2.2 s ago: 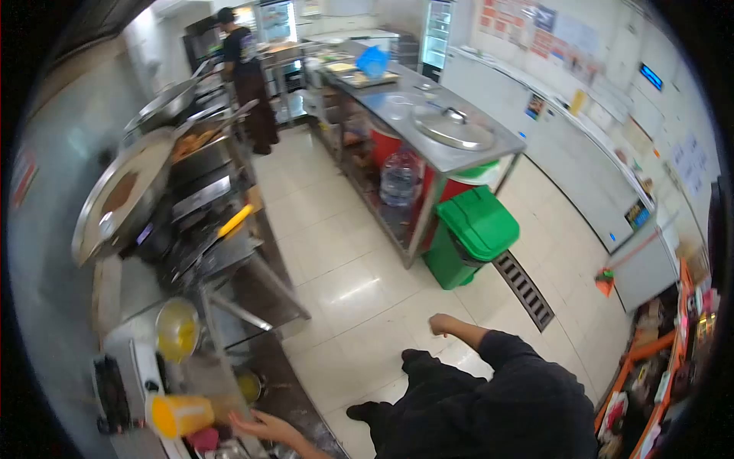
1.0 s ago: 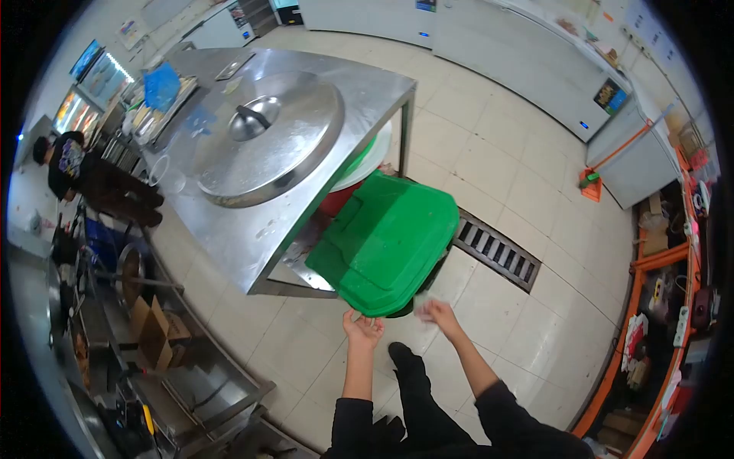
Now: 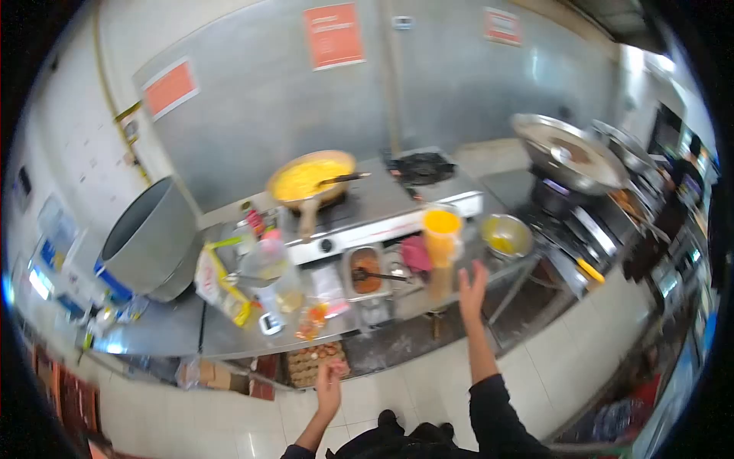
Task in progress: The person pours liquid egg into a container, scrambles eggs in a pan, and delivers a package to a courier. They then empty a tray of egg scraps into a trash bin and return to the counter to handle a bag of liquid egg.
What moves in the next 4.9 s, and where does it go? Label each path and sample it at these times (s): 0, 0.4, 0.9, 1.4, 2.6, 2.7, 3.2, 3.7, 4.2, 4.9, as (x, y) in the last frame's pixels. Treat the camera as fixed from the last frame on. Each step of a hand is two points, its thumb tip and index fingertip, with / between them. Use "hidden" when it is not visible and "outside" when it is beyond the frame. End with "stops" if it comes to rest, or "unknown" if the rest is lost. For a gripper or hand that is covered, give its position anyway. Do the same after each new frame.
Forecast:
tall clear measuring jug: (442, 236) (445, 236) (463, 266) (308, 296) (281, 250) (288, 247) (270, 272) (362, 284) (452, 231) (432, 221)
black spatula: (342, 179) (342, 179) (342, 179) (342, 179) (342, 179) (342, 179) (342, 179) (342, 179) (342, 179) (328, 167)
left hand: (338, 370)/(338, 363) (277, 298)/(260, 296) (262, 302)/(242, 287) (262, 308)/(246, 292) (259, 302)/(242, 285) (258, 301)/(238, 281) (261, 303)/(242, 284) (262, 304)/(237, 284) (290, 297)/(275, 290) (316, 218)/(323, 219)
right hand: (465, 273)/(475, 266) (463, 233)/(455, 241) (497, 245)/(491, 245) (325, 271)/(326, 282) (235, 263)/(239, 258) (239, 266)/(242, 262) (269, 264)/(282, 271) (405, 281)/(404, 296) (469, 244)/(470, 253) (340, 160)/(338, 157)

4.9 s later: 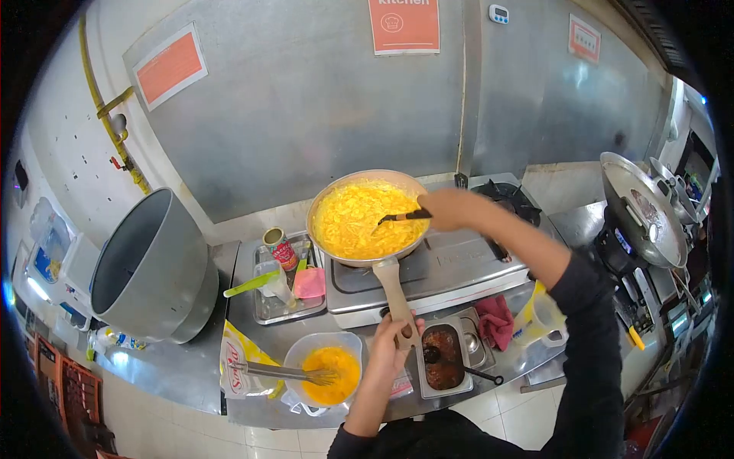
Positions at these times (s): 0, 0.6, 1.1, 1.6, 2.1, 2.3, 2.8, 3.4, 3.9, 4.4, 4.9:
black spatula: (408, 216) (370, 229) (416, 231) (384, 191) (378, 196) (397, 201) (404, 204) (401, 205) (395, 227) (404, 194) (394, 202)
right hand: (438, 219)/(431, 210) (397, 236)/(398, 234) (458, 208)/(456, 211) (404, 176)/(400, 171) (364, 180)/(356, 181) (370, 186)/(365, 182) (410, 186)/(411, 177) (425, 205)/(426, 201) (427, 220)/(426, 216) (401, 178)/(401, 178) (437, 189)/(440, 189)

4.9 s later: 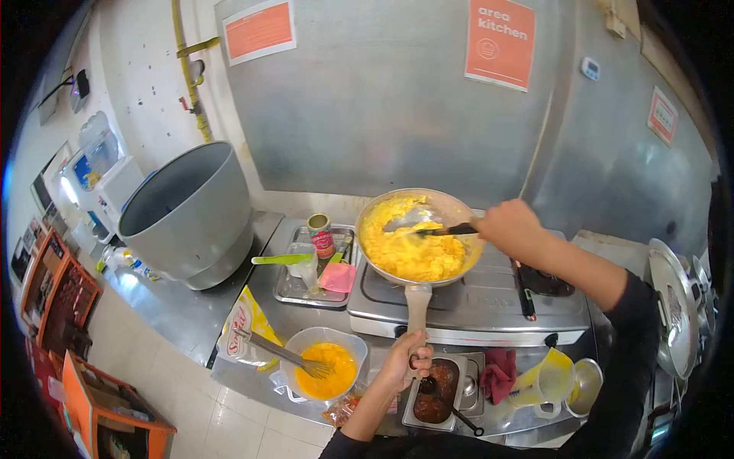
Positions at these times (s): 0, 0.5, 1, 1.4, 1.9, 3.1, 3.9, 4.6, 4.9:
beige frying pan: (419, 236) (369, 287) (398, 249) (400, 236) (380, 246) (314, 316) hidden hidden hidden
black spatula: (447, 231) (426, 205) (462, 219) (413, 249) (414, 248) (348, 347) hidden hidden hidden
left hand: (421, 330)/(425, 337) (429, 336)/(431, 343) (423, 330)/(424, 339) (424, 324)/(427, 333) (422, 325)/(426, 334) outside (120, 408)/(125, 411) (71, 322)/(74, 323) (59, 329)/(62, 332)
right hand: (492, 230)/(494, 232) (471, 196)/(468, 189) (512, 208)/(493, 197) (442, 263)/(444, 259) (441, 268)/(441, 255) outside (92, 352)/(92, 353) (88, 317)/(90, 319) (61, 314)/(62, 315)

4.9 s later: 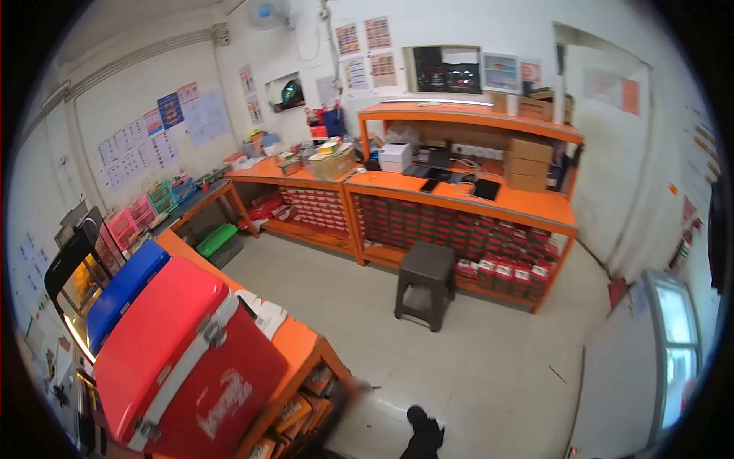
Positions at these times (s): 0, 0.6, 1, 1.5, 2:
left hand: (404, 443)/(403, 437) (309, 247)/(310, 251) (269, 219)/(270, 223) (252, 190)/(253, 192) (251, 173)/(252, 175)
right hand: (464, 413)/(462, 408) (378, 271)/(378, 278) (266, 192)/(265, 194) (252, 174)/(251, 177) (267, 155)/(268, 156)

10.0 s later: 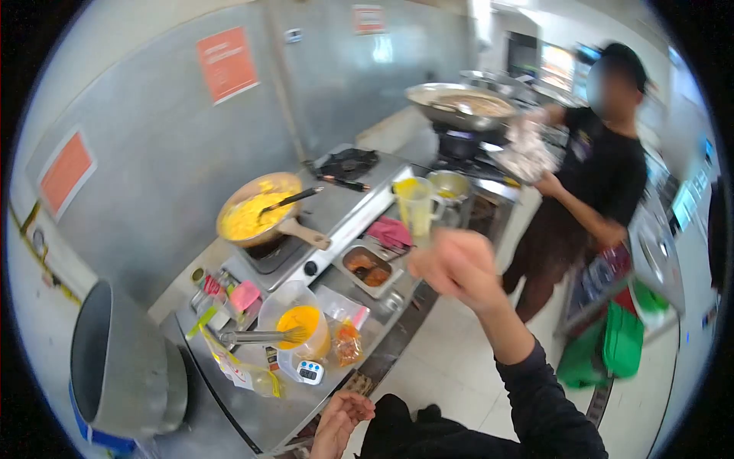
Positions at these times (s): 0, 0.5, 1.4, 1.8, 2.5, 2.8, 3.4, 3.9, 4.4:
black spatula: (289, 200) (275, 198) (257, 182) (296, 169) (269, 178) (259, 181) (286, 174) (286, 174) (278, 154)
left hand: (340, 407)/(358, 397) (313, 259)/(323, 253) (307, 226)/(308, 227) stops
right hand: (432, 265)/(432, 288) (304, 196)/(290, 186) (272, 168)/(274, 166) (306, 150)/(305, 150) (278, 164)/(277, 163) (276, 168)/(270, 172) (299, 158)/(296, 159) (296, 166)/(288, 170) (294, 140)/(284, 144)

